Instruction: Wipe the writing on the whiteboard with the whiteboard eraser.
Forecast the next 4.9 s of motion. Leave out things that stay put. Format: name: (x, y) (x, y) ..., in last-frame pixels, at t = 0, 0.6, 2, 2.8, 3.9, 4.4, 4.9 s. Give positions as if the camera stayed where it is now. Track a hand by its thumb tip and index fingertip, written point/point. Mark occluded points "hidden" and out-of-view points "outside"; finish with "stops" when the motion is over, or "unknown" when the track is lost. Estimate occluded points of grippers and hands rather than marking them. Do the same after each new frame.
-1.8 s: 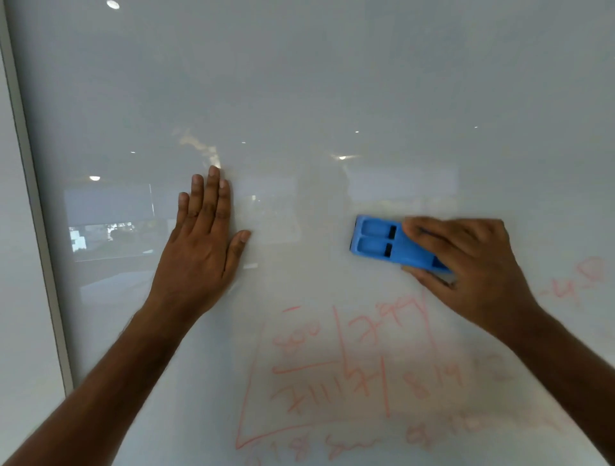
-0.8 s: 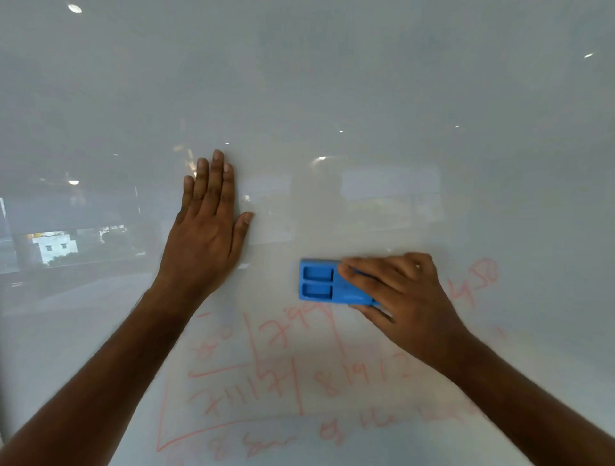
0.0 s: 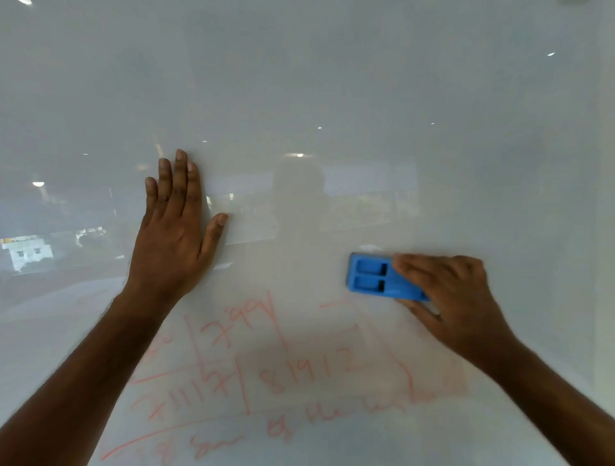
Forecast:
blue whiteboard eraser: (396, 277) (422, 297) (407, 294) (332, 271) (268, 309) (233, 348) (159, 343)
left hand: (219, 211)/(184, 163) (251, 217)/(213, 164) (223, 240)/(187, 186) (177, 252)/(144, 201) (86, 263)/(51, 216) (83, 265)/(50, 219) (80, 271)/(50, 223)
right hand: (404, 293)/(397, 258) (430, 312)/(424, 278) (414, 307)/(408, 274) (336, 289)/(332, 254) (274, 321)/(264, 289) (248, 353)/(226, 332) (178, 357)/(158, 333)

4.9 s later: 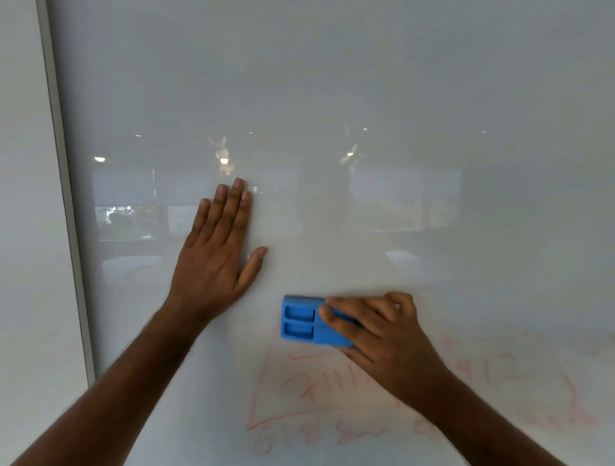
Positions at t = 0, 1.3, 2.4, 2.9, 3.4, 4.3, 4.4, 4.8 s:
blue whiteboard eraser: (329, 322) (283, 378) (342, 334) (407, 317) (455, 351) (474, 348) (484, 369) (530, 314)
left hand: (257, 242)/(236, 191) (239, 263)/(217, 215) (239, 279)/(213, 237) (258, 285)/(232, 244) (297, 271)/(267, 225) (368, 269)/(343, 222) (374, 272)/(351, 224) (398, 268)/(374, 220)
right hand: (344, 339)/(331, 312) (300, 388)/(281, 367) (352, 357)/(348, 326) (416, 333)/(422, 302) (462, 361)/(464, 329) (485, 364)/(481, 335) (505, 381)/(499, 354) (533, 338)/(542, 306)

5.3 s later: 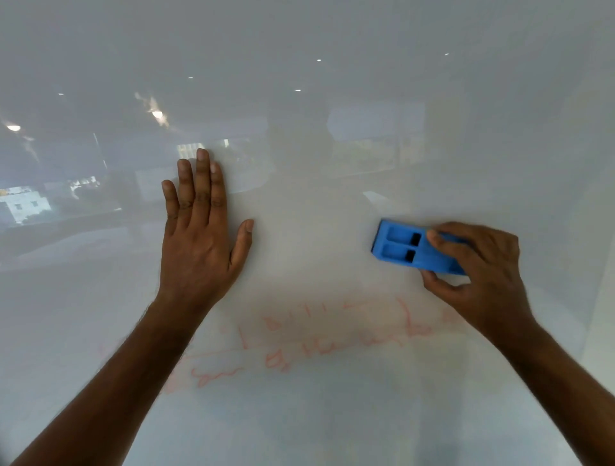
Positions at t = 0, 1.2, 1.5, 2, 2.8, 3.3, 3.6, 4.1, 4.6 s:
blue whiteboard eraser: (422, 248) (458, 265) (415, 335) (432, 304) (407, 352) (355, 309) (426, 347) (374, 348) (341, 312)
left hand: (244, 214)/(205, 162) (264, 220)/(228, 169) (265, 221)/(229, 171) (269, 221)/(229, 172) (266, 225)/(229, 175) (260, 226)/(229, 176) (263, 227)/(230, 176) (253, 234)/(229, 181) (240, 241)/(223, 187)
right hand: (429, 263)/(433, 233) (458, 284)/(472, 252) (437, 347)/(425, 327) (441, 320)/(441, 294) (426, 358)/(409, 346) (378, 324)/(361, 309) (442, 352)/(426, 338) (400, 355)/(381, 343) (354, 323)/(343, 301)

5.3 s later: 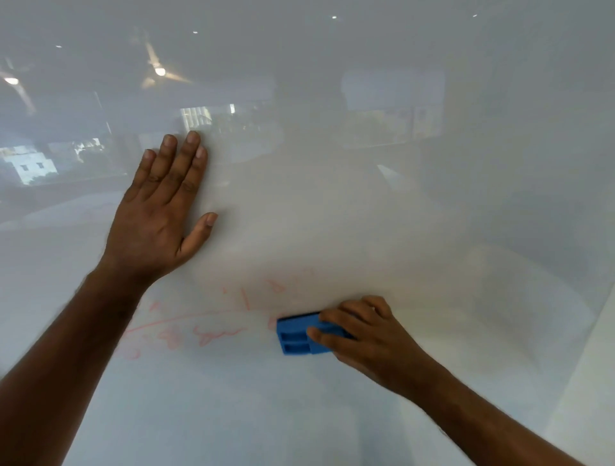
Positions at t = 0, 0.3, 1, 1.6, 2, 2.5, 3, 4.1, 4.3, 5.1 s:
blue whiteboard eraser: (318, 331) (338, 325) (289, 330) (295, 285) (306, 267) (295, 291) (285, 313) (209, 303) (163, 280) (168, 332)
left hand: (208, 204)/(189, 145) (194, 205)/(173, 148) (142, 215)/(97, 163) (123, 219)/(77, 165) (114, 214)/(56, 162) (71, 230)/(44, 184) (68, 232)/(40, 186) (57, 232)/(40, 186) (55, 232)/(37, 185) (43, 230)/(29, 186)
right hand: (343, 341)/(323, 332) (355, 333)/(338, 316) (307, 343)/(288, 332) (308, 306)/(302, 281) (308, 284)/(310, 254) (304, 306)/(297, 278) (293, 320)/(282, 294) (225, 312)/(199, 289) (181, 290)/(157, 264) (190, 338)/(160, 321)

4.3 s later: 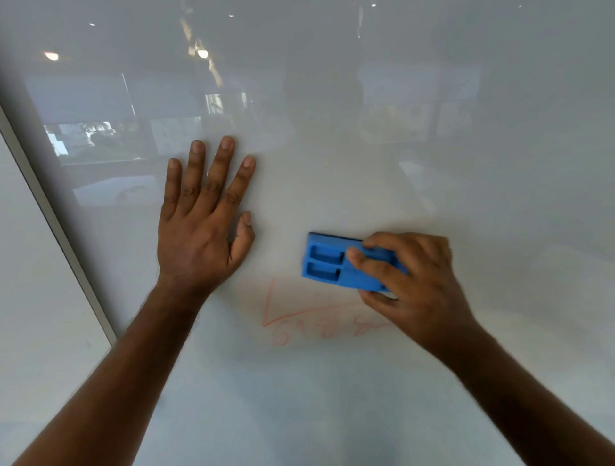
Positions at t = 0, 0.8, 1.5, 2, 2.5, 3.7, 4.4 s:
blue whiteboard eraser: (353, 263) (336, 320) (329, 306) (316, 333) (295, 357) (372, 357) (472, 315)
left hand: (240, 204)/(233, 152) (227, 203)/(225, 152) (219, 201)/(215, 151) (221, 203)/(213, 153) (222, 204)/(213, 153) stops
right hand: (364, 276)/(356, 246) (356, 328)/(334, 308) (342, 312)/(321, 290) (334, 339)/(309, 326) (320, 356)/(295, 350) (394, 359)/(374, 348) (478, 326)/(477, 297)

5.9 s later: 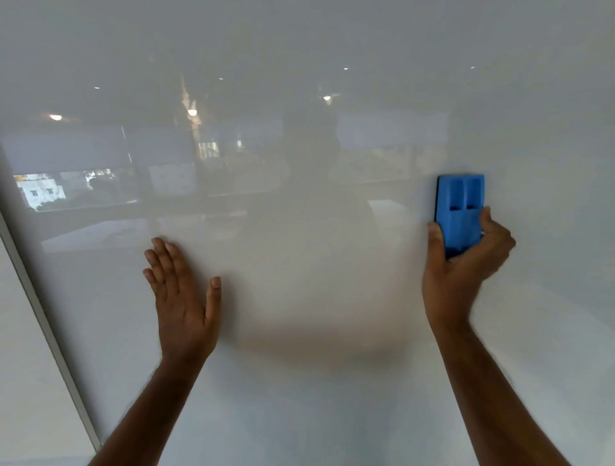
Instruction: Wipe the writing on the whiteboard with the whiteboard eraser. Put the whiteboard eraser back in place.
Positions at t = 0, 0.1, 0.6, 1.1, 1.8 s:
blue whiteboard eraser: (460, 216) (435, 177) (212, 199) (349, 316) outside
left hand: (212, 276)/(167, 246) (212, 277)/(167, 245) (146, 293)/(130, 260) (244, 344)/(218, 304) outside/(400, 405)
right hand: (429, 222)/(475, 211) (410, 190)/(454, 175) (228, 229)/(211, 194) (366, 304)/(342, 300) outside

